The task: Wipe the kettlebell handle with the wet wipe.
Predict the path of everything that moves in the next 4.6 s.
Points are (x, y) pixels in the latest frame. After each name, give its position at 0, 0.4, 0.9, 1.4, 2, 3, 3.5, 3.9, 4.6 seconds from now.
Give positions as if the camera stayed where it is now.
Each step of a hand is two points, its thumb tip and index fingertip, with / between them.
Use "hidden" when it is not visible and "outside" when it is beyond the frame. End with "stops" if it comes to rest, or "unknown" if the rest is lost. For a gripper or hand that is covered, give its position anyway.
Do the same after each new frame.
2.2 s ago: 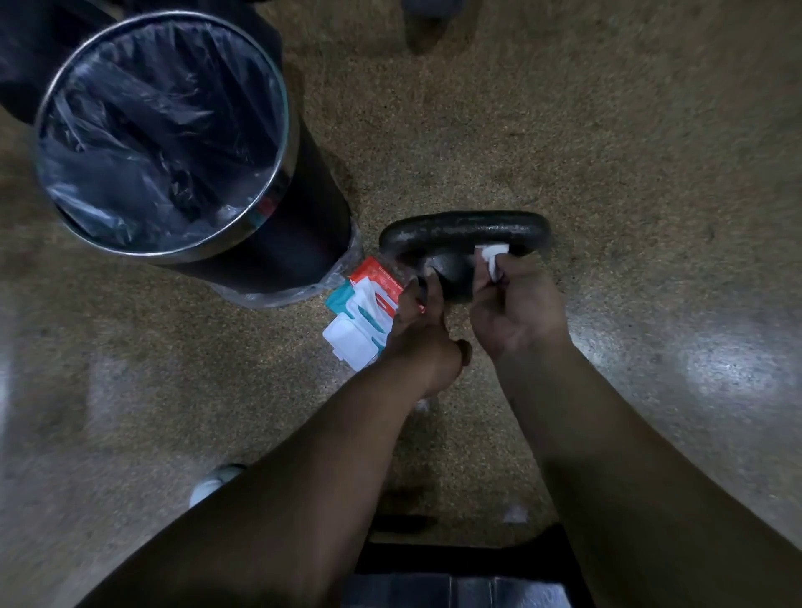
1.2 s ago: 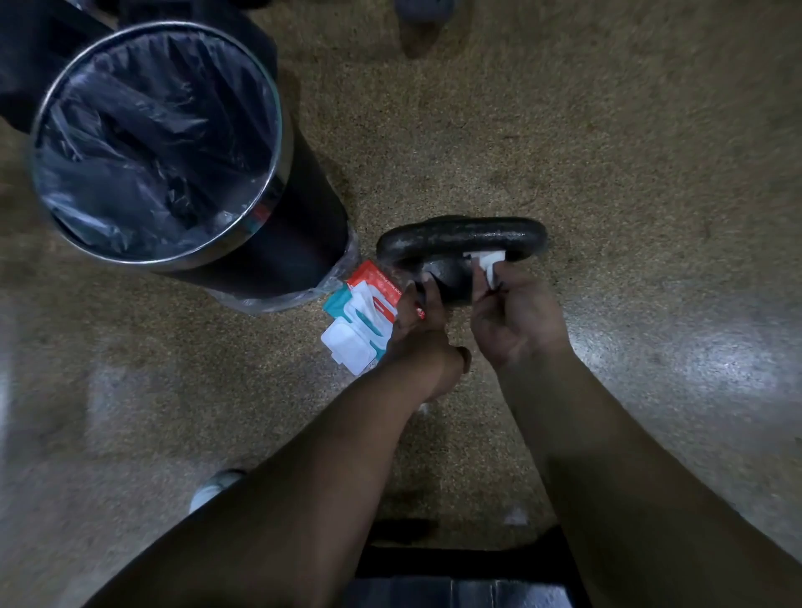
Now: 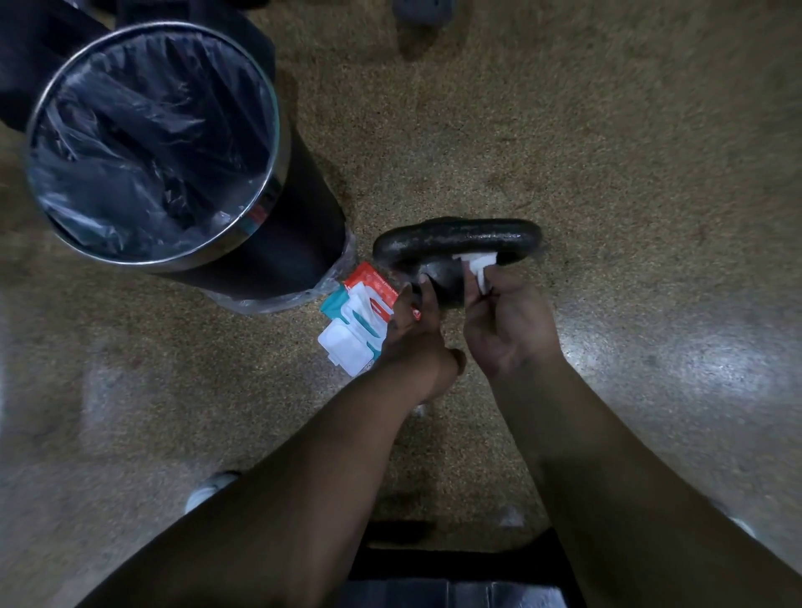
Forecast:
white wet wipe: (479, 265) (473, 267) (478, 262) (460, 265) (463, 261) (468, 265) (458, 266) stops
right hand: (475, 267)/(475, 251) (470, 271)/(471, 253) (473, 261)/(474, 244) (458, 265)/(459, 249) (462, 260)/(465, 245) (463, 263)/(457, 251) (451, 268)/(458, 247) (451, 270)/(455, 249) (453, 269)/(453, 253)

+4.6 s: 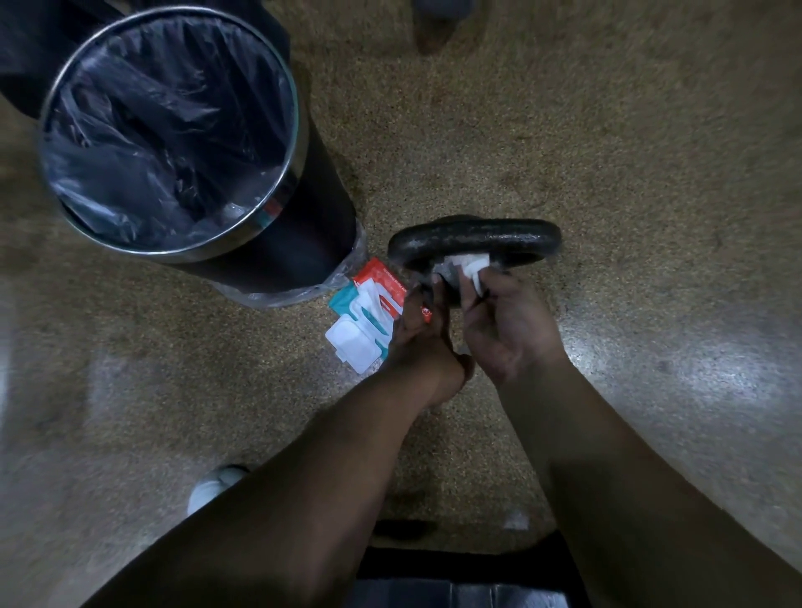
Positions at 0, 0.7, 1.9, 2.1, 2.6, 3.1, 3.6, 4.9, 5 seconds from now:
white wet wipe: (471, 266) (466, 267) (463, 264) (470, 265) (458, 264) (459, 266) (461, 262) (430, 267) (427, 267)
left hand: (470, 357)/(434, 276) (472, 352)/(441, 276) (476, 350)/(433, 270) (461, 357)/(433, 278) (475, 337)/(431, 274) (467, 341)/(427, 276) (458, 346)/(423, 280) (442, 341)/(422, 277) (439, 341)/(422, 278)
right hand: (468, 269)/(469, 251) (465, 268)/(463, 251) (459, 262)/(456, 247) (469, 263)/(463, 250) (459, 262)/(453, 248) (462, 266)/(462, 251) (460, 258)/(460, 244) (434, 261)/(451, 244) (431, 262)/(450, 249)

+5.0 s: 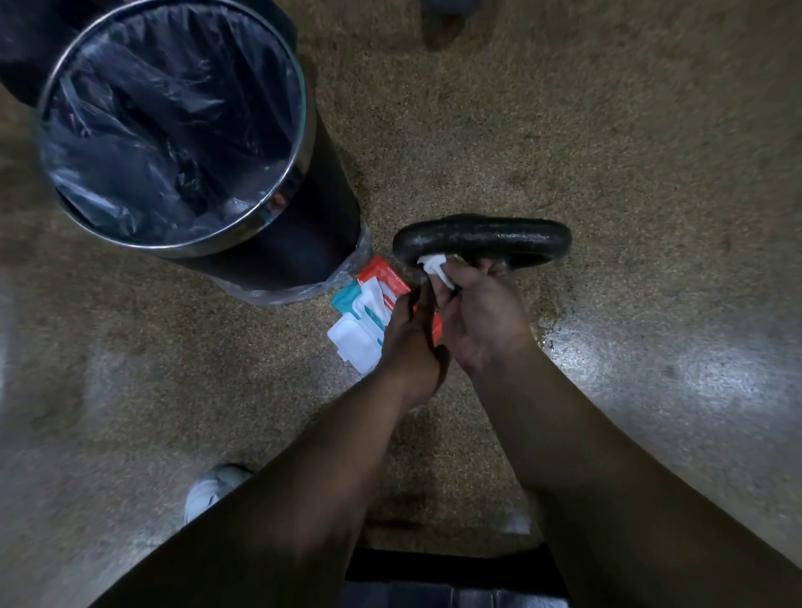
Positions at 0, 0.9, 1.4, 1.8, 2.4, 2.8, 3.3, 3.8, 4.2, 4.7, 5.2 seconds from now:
white wet wipe: (435, 266) (449, 287) (436, 267) stops
left hand: (444, 342)/(428, 277) (447, 293)/(444, 287) (428, 257)/(421, 271) (424, 254)/(423, 271) (425, 258)/(420, 276) (427, 258)/(421, 275) (427, 255)/(424, 269) (421, 257)/(422, 265) (425, 255)/(422, 269) (431, 257)/(427, 276) (428, 261)/(423, 276)
right hand: (439, 261)/(458, 248) (494, 307)/(478, 292) (455, 351)/(466, 281) (451, 353)/(466, 282) (454, 352)/(466, 280) (454, 350)/(464, 278) (447, 349)/(464, 280) (438, 348)/(462, 283) stops

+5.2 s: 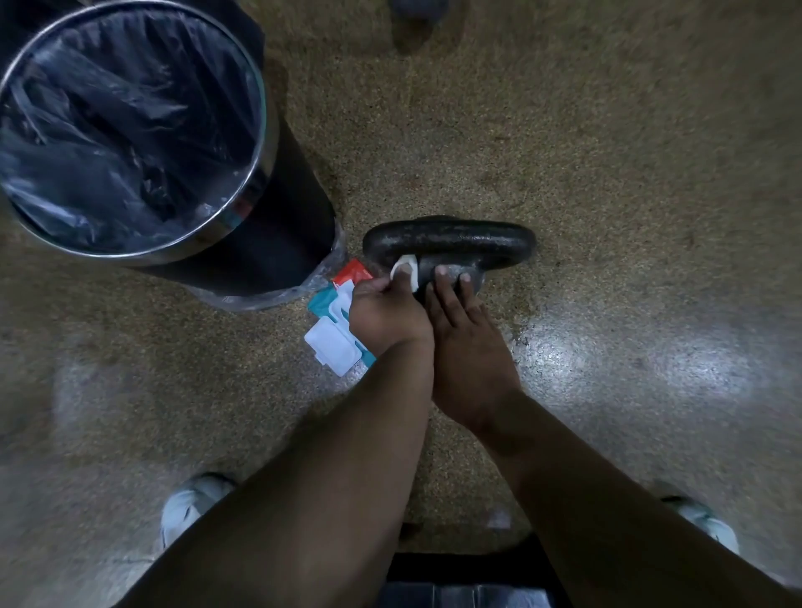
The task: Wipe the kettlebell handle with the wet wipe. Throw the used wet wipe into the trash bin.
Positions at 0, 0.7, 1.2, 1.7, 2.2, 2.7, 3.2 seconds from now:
white wet wipe: (406, 270) (413, 265) (408, 267) (410, 266) (399, 292) (333, 183) (2, 39)
left hand: (399, 262)/(396, 278) (397, 257)/(398, 264) (401, 255)/(397, 268) (398, 256)/(397, 268) (398, 283)/(387, 300) (316, 165)/(307, 169) outside
right hand: (412, 346)/(434, 284) (409, 351)/(433, 286) (413, 347)/(434, 286) (417, 345)/(433, 283) (432, 353)/(438, 281) (388, 241)/(446, 93) (7, 110)/outside

